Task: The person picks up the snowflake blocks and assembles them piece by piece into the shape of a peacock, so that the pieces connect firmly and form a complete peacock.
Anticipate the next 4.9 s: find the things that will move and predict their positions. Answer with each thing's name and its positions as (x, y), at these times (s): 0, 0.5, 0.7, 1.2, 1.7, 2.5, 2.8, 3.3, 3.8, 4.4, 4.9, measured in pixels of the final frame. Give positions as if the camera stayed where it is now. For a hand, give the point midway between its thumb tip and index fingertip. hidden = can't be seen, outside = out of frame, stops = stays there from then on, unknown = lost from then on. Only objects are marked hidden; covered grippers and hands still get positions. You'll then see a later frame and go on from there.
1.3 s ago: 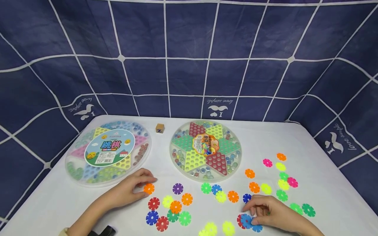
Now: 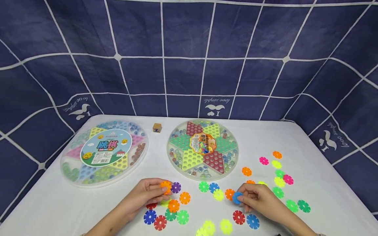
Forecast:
orange snowflake block: (166, 187) (194, 207) (194, 206) (195, 209) (189, 203) (194, 209) (194, 210) (195, 213) (193, 206) (195, 209) (196, 214)
light blue snowflake block: (237, 198) (205, 203) (204, 205) (202, 208) (198, 204) (200, 218) (200, 217) (201, 221) (199, 214) (197, 221) (198, 226)
yellow snowflake block: (219, 195) (219, 195) (219, 195) (219, 195) (219, 195) (206, 206) (206, 205) (204, 212) (202, 206) (201, 215) (204, 220)
orange snowflake block: (230, 194) (230, 194) (230, 194) (230, 194) (230, 194) (230, 194) (230, 194) (230, 194) (223, 190) (213, 199) (204, 207)
left hand: (166, 189) (195, 206) (194, 206) (196, 210) (190, 203) (192, 211) (190, 211) (193, 213) (191, 206) (194, 211) (196, 215)
right hand: (236, 203) (206, 209) (204, 212) (200, 215) (222, 198) (205, 212) (204, 213) (200, 220) (215, 193) (212, 201) (201, 216)

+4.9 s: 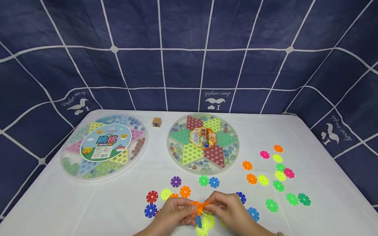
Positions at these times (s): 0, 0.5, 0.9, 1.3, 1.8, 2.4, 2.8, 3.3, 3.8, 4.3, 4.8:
orange snowflake block: (197, 209) (195, 202) (196, 204) (198, 211) (198, 217) (198, 215) (198, 218) stops
light blue snowflake block: (198, 221) (197, 214) (199, 215) (193, 224) (193, 229) (193, 227) (192, 229) stops
yellow snowflake block: (204, 215) (203, 209) (205, 209) (202, 222) (202, 229) (202, 227) (201, 229) stops
orange snowflake block: (204, 205) (203, 199) (205, 200) (208, 215) (208, 220) (208, 219) (208, 223) stops
dark blue snowflake block: (241, 197) (241, 197) (240, 197) (215, 200) (206, 210) (208, 209) (207, 212) stops
right hand: (202, 211) (228, 199) (237, 201) (216, 203) (206, 216) (208, 214) (206, 217) (205, 218) (206, 213) stops

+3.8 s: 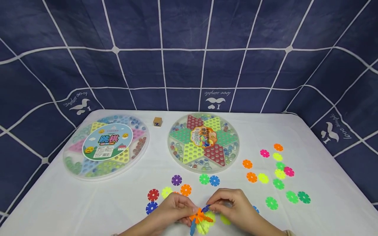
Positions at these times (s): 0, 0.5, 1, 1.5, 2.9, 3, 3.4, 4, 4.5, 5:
orange snowflake block: (198, 215) (197, 218) (198, 218) (199, 209) (197, 206) (198, 208) (198, 211) (196, 203) (193, 197) (194, 193)
light blue snowflake block: (193, 227) (193, 229) (193, 228) (194, 221) (188, 212) (189, 213) (187, 215) (187, 209) (185, 204) (189, 202)
yellow snowflake block: (201, 226) (201, 228) (201, 228) (203, 220) (194, 218) (195, 220) (192, 223) hidden hidden hidden
orange snowflake block: (208, 219) (207, 222) (207, 221) (209, 212) (202, 217) (202, 219) (203, 222) (203, 214) (201, 203) (202, 198)
dark blue snowflake block: (206, 208) (205, 212) (205, 210) (206, 204) (206, 210) (207, 211) (207, 214) (205, 205) (202, 195) (201, 190)
yellow snowflake block: (263, 178) (263, 178) (263, 178) (263, 178) (241, 184) (221, 192) (207, 203) (203, 197) (198, 188) (195, 185)
yellow snowflake block: (226, 219) (226, 219) (226, 219) (226, 219) (226, 219) (226, 219) (226, 219) (226, 219) (226, 216) (215, 207)
left hand: (197, 214) (197, 215) (198, 214) (197, 209) (196, 205) (197, 206) (197, 209) (195, 202) (190, 196) (190, 193)
right hand: (206, 211) (206, 212) (207, 211) (207, 206) (241, 189) (224, 196) (207, 209) (221, 198) (216, 219) (213, 210)

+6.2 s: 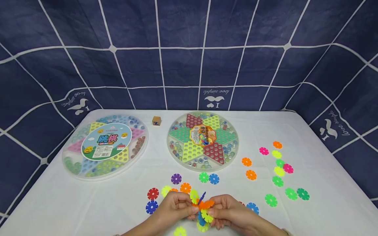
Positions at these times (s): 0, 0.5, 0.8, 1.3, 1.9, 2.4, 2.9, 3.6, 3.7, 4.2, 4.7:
orange snowflake block: (197, 205) (195, 198) (191, 190) (190, 189) (189, 188) (189, 188) (191, 192) (186, 183) (187, 184) (188, 187) (191, 192)
light blue snowflake block: (201, 218) (201, 211) (199, 199) (199, 196) (200, 194) (200, 194) (202, 197) (195, 188) (196, 190) (198, 193) (200, 199)
orange snowflake block: (207, 205) (204, 196) (197, 184) (194, 181) (190, 182) (191, 182) (192, 186) (188, 176) (189, 178) (190, 180) (195, 186)
dark blue snowflake block: (202, 197) (198, 190) (190, 180) (186, 180) (182, 186) (183, 186) (184, 190) (179, 178) (180, 180) (182, 181) (187, 186)
yellow snowflake block: (194, 196) (190, 190) (184, 185) (181, 187) (178, 192) (179, 192) (181, 196) (175, 184) (176, 186) (177, 187) (181, 190)
yellow snowflake block: (207, 216) (205, 203) (200, 191) (198, 187) (196, 187) (196, 187) (198, 190) (193, 181) (194, 183) (195, 185) (200, 191)
yellow snowflake block: (203, 226) (203, 226) (203, 226) (207, 214) (211, 194) (211, 192) (210, 193) (204, 189) (205, 190) (206, 192) (208, 199)
yellow snowflake block: (209, 217) (209, 217) (209, 217) (209, 217) (209, 217) (209, 217) (209, 217) (209, 215) (210, 218) (210, 216) (214, 202)
left hand: (197, 214) (193, 207) (190, 198) (190, 197) (191, 194) (191, 195) (193, 197) (186, 190) (187, 191) (188, 193) (191, 197)
right hand: (202, 215) (207, 200) (201, 216) (203, 217) (209, 198) (210, 197) (206, 200) (205, 217) (205, 218) (203, 223) (210, 202)

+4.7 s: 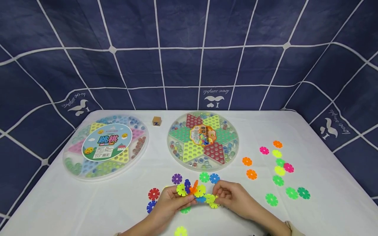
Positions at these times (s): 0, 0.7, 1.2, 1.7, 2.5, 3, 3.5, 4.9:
orange snowflake block: (192, 191) (193, 193) (195, 195) (185, 179) (185, 178) (186, 179) (191, 187) (194, 194)
light blue snowflake block: (201, 199) (200, 201) (202, 204) (193, 187) (192, 187) (192, 187) (196, 196) (198, 204)
orange snowflake block: (196, 186) (198, 187) (199, 190) (189, 173) (189, 172) (189, 173) (197, 181) (201, 189)
dark blue snowflake block: (187, 186) (190, 186) (191, 189) (180, 174) (181, 173) (181, 174) (188, 179) (194, 183)
yellow snowflake block: (181, 189) (185, 189) (185, 193) (175, 179) (176, 177) (176, 178) (182, 182) (187, 185)
yellow snowflake block: (200, 191) (202, 193) (202, 196) (192, 179) (192, 179) (192, 180) (198, 188) (201, 196)
yellow snowflake block: (209, 199) (209, 203) (209, 206) (202, 188) (201, 188) (201, 189) (203, 201) (203, 212)
yellow snowflake block: (214, 202) (213, 190) (210, 193) (201, 176) (201, 176) (201, 176) (207, 188) (210, 198)
yellow snowflake block: (181, 231) (181, 231) (181, 231) (181, 231) (181, 231) (182, 232) (213, 173) (207, 184)
left hand: (191, 197) (193, 199) (194, 202) (185, 189) (183, 187) (183, 188) (188, 195) (191, 198)
right hand: (211, 201) (214, 191) (211, 196) (205, 194) outside outside (208, 172) (221, 189)

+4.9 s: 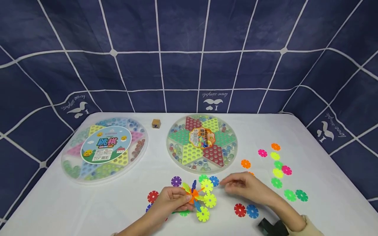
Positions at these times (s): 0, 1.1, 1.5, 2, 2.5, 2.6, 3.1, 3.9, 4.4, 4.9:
orange snowflake block: (194, 196) (195, 202) (196, 207) (197, 207) (196, 204) (197, 205) (198, 216) stops
light blue snowflake block: (197, 206) (195, 214) (194, 218) (194, 219) (195, 216) (195, 216) (194, 228) (192, 229) stops
orange snowflake block: (200, 191) (204, 202) (205, 209) (206, 210) (206, 206) (206, 207) (208, 222) (207, 225) stops
dark blue snowflake block: (194, 186) (201, 195) (202, 199) (203, 200) (202, 196) (203, 197) (206, 211) (206, 213) stops
yellow snowflake block: (187, 187) (194, 192) (195, 196) (197, 196) (196, 194) (196, 194) (201, 205) stops
yellow snowflake block: (201, 198) (201, 210) (201, 216) (201, 217) (202, 213) (203, 214) (202, 229) (201, 231) (199, 232) (198, 230)
yellow snowflake block: (203, 214) (195, 226) (193, 230) (193, 230) (195, 228) (195, 228) (191, 235) outside outside outside
yellow snowflake block: (210, 200) (209, 217) (207, 224) (207, 225) (209, 222) (209, 222) (206, 235) outside outside outside
yellow snowflake block: (207, 186) (212, 203) (213, 210) (214, 213) (214, 207) (214, 208) (216, 228) (215, 230) (214, 232) (212, 231)
red snowflake block: (240, 210) (210, 189) (210, 195) (211, 197) (209, 191) (210, 191) (215, 209) (215, 211) stops
light blue snowflake block: (252, 211) hidden hidden hidden (252, 210) (251, 210) (215, 192) (208, 196) (206, 200) (207, 199)
left hand: (190, 200) (192, 205) (192, 208) (193, 209) (193, 207) (193, 207) (197, 217) stops
right hand: (221, 191) (206, 187) (204, 194) (204, 193) (249, 213) (249, 213) (212, 190) (203, 194) (200, 199) (201, 197)

